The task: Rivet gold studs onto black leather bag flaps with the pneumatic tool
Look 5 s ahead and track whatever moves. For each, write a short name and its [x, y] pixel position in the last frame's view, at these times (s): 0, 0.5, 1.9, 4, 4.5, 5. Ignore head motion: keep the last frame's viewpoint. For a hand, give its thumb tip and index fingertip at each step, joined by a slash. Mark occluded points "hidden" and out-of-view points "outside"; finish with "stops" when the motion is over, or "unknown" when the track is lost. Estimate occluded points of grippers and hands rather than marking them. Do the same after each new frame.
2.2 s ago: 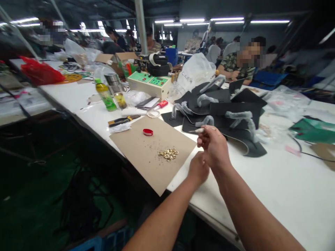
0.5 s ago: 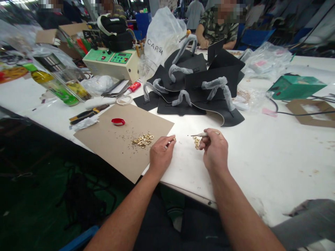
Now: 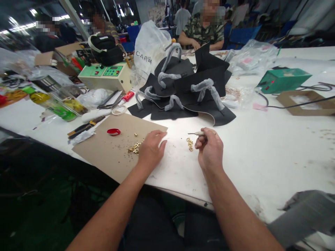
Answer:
small white-handled screwdriver: [200, 133] [199, 134] [180, 145] hidden [178, 142] [183, 144]
small gold ring fitting: hidden hidden [173, 148] [123, 146] stops
left hand: [165, 141]/[167, 134] [185, 138]/[186, 141] [170, 151]/[172, 148] [182, 156]/[183, 157] [176, 152]/[179, 149] [171, 152]/[173, 149]
right hand: [204, 129]/[203, 131] [201, 129]/[200, 132] [179, 141]/[180, 145] unknown

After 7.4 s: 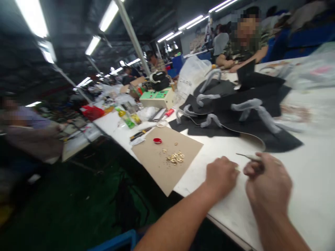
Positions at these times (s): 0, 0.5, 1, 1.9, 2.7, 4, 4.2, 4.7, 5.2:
small white-handled screwdriver: [254, 158] hidden hidden [216, 161] [218, 160] [217, 161] stops
small gold ring fitting: hidden [218, 171] [213, 168] [203, 162] [205, 161] [204, 163] stops
left hand: [239, 172]/[239, 170] [228, 176]/[220, 169] [208, 168]/[207, 168] [204, 163]/[202, 161] [209, 163]/[207, 163] [206, 166]/[203, 162] [206, 165]/[203, 162] [205, 165]/[201, 161] [206, 166]/[202, 159]

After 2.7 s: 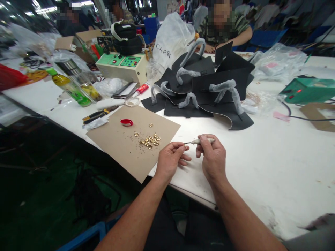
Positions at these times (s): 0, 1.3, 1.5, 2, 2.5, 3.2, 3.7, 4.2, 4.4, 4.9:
small white-handled screwdriver: [198, 142] [197, 143] [197, 142] [197, 144] [196, 145] [201, 143] [215, 136] [225, 130] [228, 129] [225, 132]
small gold ring fitting: [184, 144] [183, 147] [183, 147] [182, 147] [182, 147] [175, 148] hidden hidden hidden hidden
left hand: [188, 146]/[185, 146] [185, 149]/[181, 145] [185, 149]/[181, 146] [184, 149]/[179, 145] [185, 150]/[181, 142] [173, 149]/[171, 141] [171, 143]/[173, 139] [201, 140]/[199, 134] [197, 144]/[195, 136] [209, 144]/[209, 144]
right hand: [202, 136]/[199, 139] [200, 137]/[198, 142] [199, 137]/[197, 143] [199, 138]/[197, 143] [198, 139]/[196, 144] [202, 135]/[201, 145] [220, 130]/[215, 134] [229, 128]/[227, 129] [234, 128]/[233, 129] [229, 129]/[228, 130]

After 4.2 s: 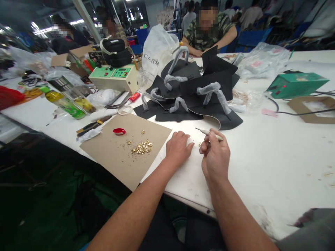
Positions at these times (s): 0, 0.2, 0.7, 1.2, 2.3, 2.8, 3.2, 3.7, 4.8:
small white-handled screwdriver: [208, 133] [210, 133] [208, 136] [186, 143] [182, 147] [181, 149] [181, 149] [181, 150] [183, 146]
small gold ring fitting: [199, 145] [199, 145] [199, 146] [173, 155] [170, 153] [170, 153] [169, 153] [169, 155] hidden
left hand: [191, 144]/[188, 138] [187, 149]/[184, 140] [198, 147]/[199, 148] [172, 153]/[171, 154] [172, 156]/[171, 152] [170, 154]/[168, 151] [170, 155]/[169, 152] [172, 156]/[171, 153] [133, 150]/[133, 145]
right hand: [210, 132]/[211, 132] [215, 131]/[216, 132] [210, 133]/[212, 133] [188, 141]/[187, 140] [183, 142]/[183, 147] [181, 143]/[182, 149] [181, 143]/[182, 149] [178, 145]/[181, 149] [183, 146]/[186, 146]

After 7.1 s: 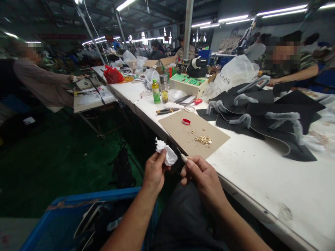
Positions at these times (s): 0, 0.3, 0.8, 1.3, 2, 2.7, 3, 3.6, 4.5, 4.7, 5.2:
small white-handled screwdriver: [185, 158] [183, 165] [180, 162] [189, 119] [168, 115] [171, 112] stops
crumpled white cloth: [166, 152] [171, 153] [151, 137] [163, 110] [164, 113] stops
black leather flap with wrapped handle: [280, 125] [280, 125] [280, 125] [280, 125] [280, 125] [280, 125] [274, 118] [273, 134] [214, 200] [215, 203] [217, 202]
left hand: [165, 147]/[166, 151] [174, 154]/[177, 157] [160, 136]/[158, 141] [163, 114]/[161, 112] [165, 116]/[163, 117] [186, 117]/[183, 117] [252, 164]/[243, 167] [258, 163]/[247, 169] [211, 180]/[213, 180] [210, 180]/[214, 180] [210, 177]/[213, 178]
right hand: [187, 161]/[182, 165] [185, 161]/[181, 169] [182, 160]/[181, 165] [189, 118]/[189, 118] [169, 113]/[168, 114] [231, 146]/[227, 147] [288, 136]/[297, 132] [327, 130]/[304, 136] [224, 150]/[222, 148] [214, 141]/[211, 139] [210, 144]/[210, 142]

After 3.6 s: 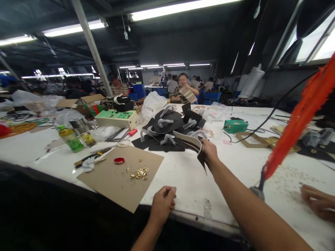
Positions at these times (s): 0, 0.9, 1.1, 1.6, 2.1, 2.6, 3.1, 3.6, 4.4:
black leather flap with wrapped handle: [193, 144] [175, 250] outside outside outside [171, 246] [172, 247] [179, 240] [177, 227]
small gold ring fitting: hidden hidden hidden hidden [145, 180] [160, 190] [160, 227] [174, 219] [168, 235]
left hand: [176, 187]/[176, 194] [139, 246]/[148, 236] [138, 247]/[149, 236] [140, 239]/[149, 233] [136, 242]/[147, 234] [132, 238]/[142, 229] [147, 247]/[153, 231] [155, 241]/[160, 226] outside/[167, 243]
right hand: [202, 138]/[198, 144] [151, 188]/[152, 186] [148, 177]/[146, 176] [147, 182]/[147, 180] [146, 182]/[147, 183] [160, 191]/[159, 190] [164, 227]/[158, 224] [174, 224]/[176, 215] [172, 241]/[168, 227]

